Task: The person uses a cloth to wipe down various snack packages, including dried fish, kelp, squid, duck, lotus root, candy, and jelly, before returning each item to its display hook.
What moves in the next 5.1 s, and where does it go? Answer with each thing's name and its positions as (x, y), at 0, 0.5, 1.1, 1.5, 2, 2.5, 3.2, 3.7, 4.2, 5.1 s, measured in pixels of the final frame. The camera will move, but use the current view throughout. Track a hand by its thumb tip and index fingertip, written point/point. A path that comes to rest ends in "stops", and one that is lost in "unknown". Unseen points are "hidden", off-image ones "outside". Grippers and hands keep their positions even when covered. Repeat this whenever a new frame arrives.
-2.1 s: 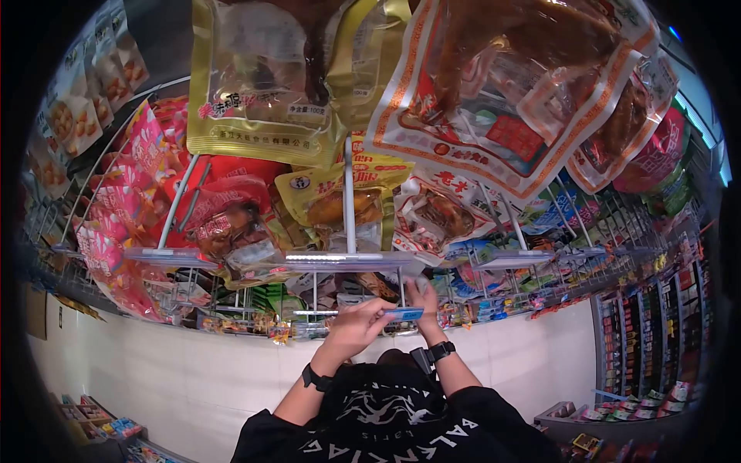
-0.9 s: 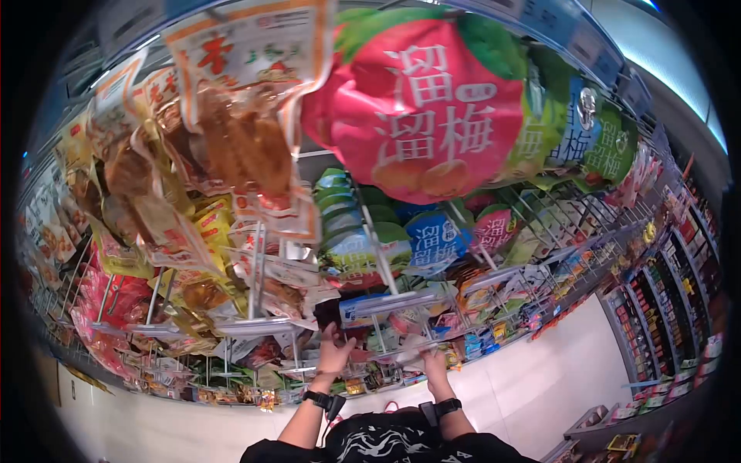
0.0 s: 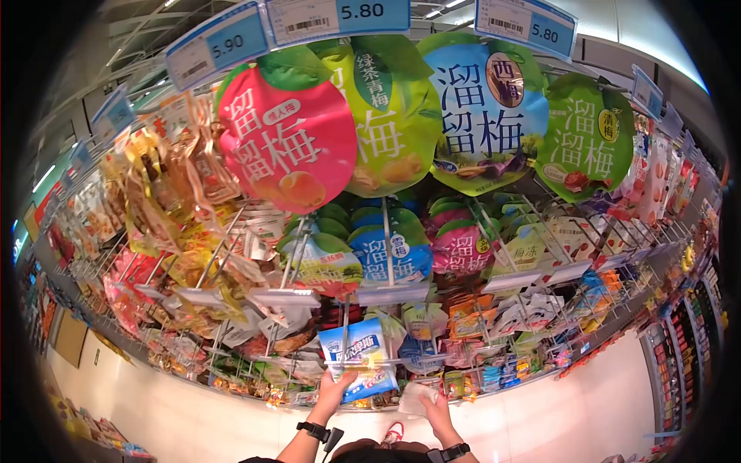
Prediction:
white cloth: (416, 399) (408, 433) outside (428, 456) outside outside outside (295, 412) (297, 409) (325, 409)
blue Alpenliebe candy bag: (359, 360) (368, 430) (395, 441) (411, 460) (368, 452) (369, 460) outside (299, 420) (312, 419) (334, 415)
left hand: (353, 374)/(349, 367) (363, 441)/(362, 431) (381, 455)/(386, 444) outside/(401, 455) (341, 462)/(352, 448) (356, 462)/(363, 449) (327, 452)/(347, 430) (294, 401)/(304, 392) (303, 397)/(310, 396) (311, 419)/(325, 410)
right hand: (419, 397)/(417, 390) (393, 440)/(392, 428) outside outside/(420, 454) outside outside outside/(343, 455) (296, 429)/(282, 405) (299, 422)/(290, 395) (344, 426)/(330, 404)

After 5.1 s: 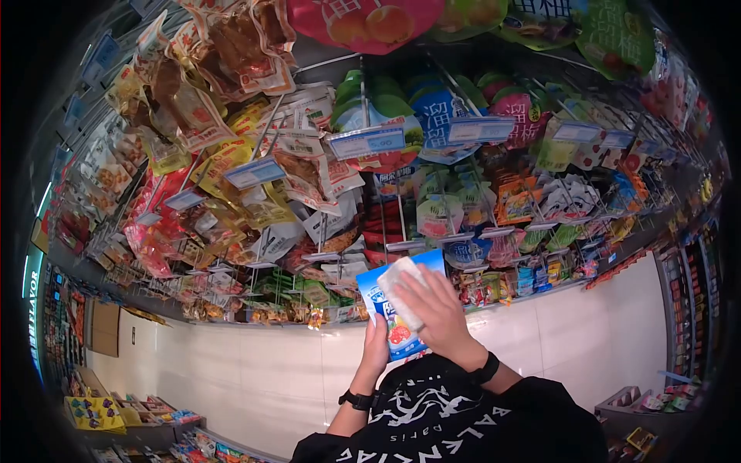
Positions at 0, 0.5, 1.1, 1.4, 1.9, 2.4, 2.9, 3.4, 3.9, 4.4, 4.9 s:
white cloth: (402, 289) (422, 308) (443, 287) (451, 279) hidden hidden hidden hidden hidden hidden (438, 267)
blue Alpenliebe candy bag: (401, 307) (357, 296) (424, 298) (423, 275) (413, 264) (407, 257) (410, 253) (408, 257) (405, 263) (408, 266) (407, 270)
left hand: (378, 314)/(389, 303) (329, 308)/(345, 298) (399, 304)/(384, 285) (405, 272)/(391, 243) (395, 260)/(392, 245) (400, 257)/(394, 245) (404, 260)/(393, 245) (405, 262)/(393, 246) (408, 266)/(396, 245) (392, 248)/(391, 225) (395, 239)/(396, 236)
right hand: (423, 308)/(409, 280) (437, 326)/(417, 310) (429, 309)/(431, 297) (427, 284)/(432, 275) (419, 273)/(423, 261) (415, 265)/(420, 250) (417, 262)/(421, 246) (415, 266)/(418, 255) (415, 270)/(424, 254) (413, 267)/(415, 255) (413, 274)/(416, 262)

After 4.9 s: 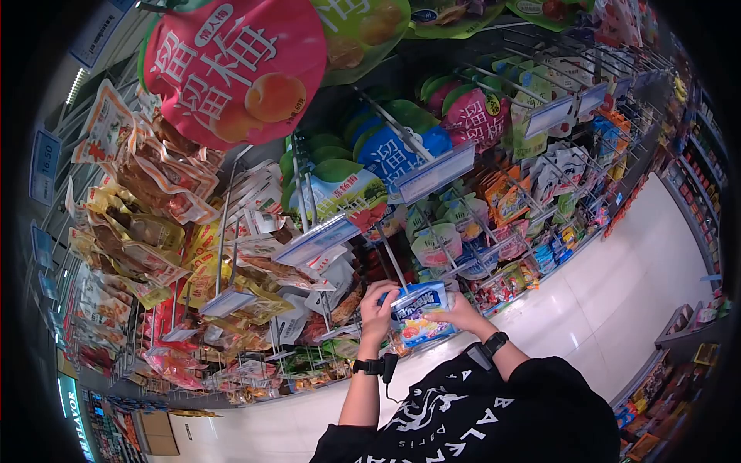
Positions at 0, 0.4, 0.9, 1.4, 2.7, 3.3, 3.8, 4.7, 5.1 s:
white cloth: (450, 301) (451, 292) (452, 285) hidden (484, 272) (446, 267) (477, 295) (488, 396) (499, 392)
blue Alpenliebe candy bag: (421, 314) (423, 308) (423, 301) (403, 275) (390, 243) stops
green and pink plum jelly pouch: (437, 243) (437, 243) (437, 243) (437, 243) (437, 243) (443, 245) (456, 293) (471, 356) (504, 352)
left hand: (397, 292)/(397, 289) (396, 290)/(396, 288) (399, 281)/(399, 282) (382, 270)/(371, 262) (410, 278)/(412, 278) (436, 276)/(433, 269) (436, 310)/(439, 307) (454, 379)/(473, 358) (481, 380)/(494, 357)
right hand: (428, 318)/(427, 304) (430, 310)/(433, 294) (430, 303)/(435, 287) (417, 279)/(430, 259) (486, 274)/(488, 265) (446, 267)/(446, 251) (474, 287)/(472, 275) (503, 397)/(480, 392) (509, 402)/(491, 390)

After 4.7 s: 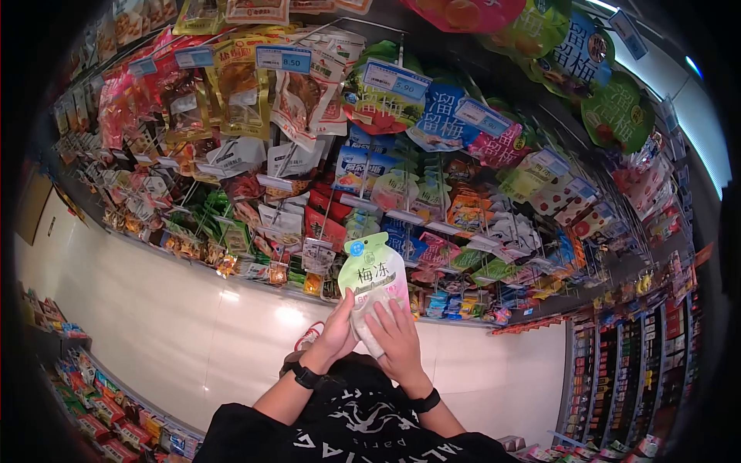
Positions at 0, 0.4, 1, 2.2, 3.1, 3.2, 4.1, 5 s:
white cloth: (370, 325) (388, 323) (457, 329) (417, 336) (405, 316) (407, 312) (439, 309) (419, 274)
green and pink plum jelly pouch: (374, 284) (402, 302) (417, 316) (392, 333) (379, 291) (379, 286) (422, 275) (403, 251)
left hand: (350, 290)/(375, 286) (372, 307)/(389, 301) (390, 303)/(402, 298) (392, 305)/(406, 299) (366, 264)/(375, 270) (360, 262)/(371, 267) (397, 255)/(399, 255) (412, 229)/(410, 206)
right hand: (380, 338)/(369, 313) (387, 341)/(385, 313) (448, 330)/(439, 315) (409, 349)/(412, 322) (398, 332)/(398, 302) (399, 330)/(400, 300) (424, 300)/(422, 293) (408, 268)/(402, 264)

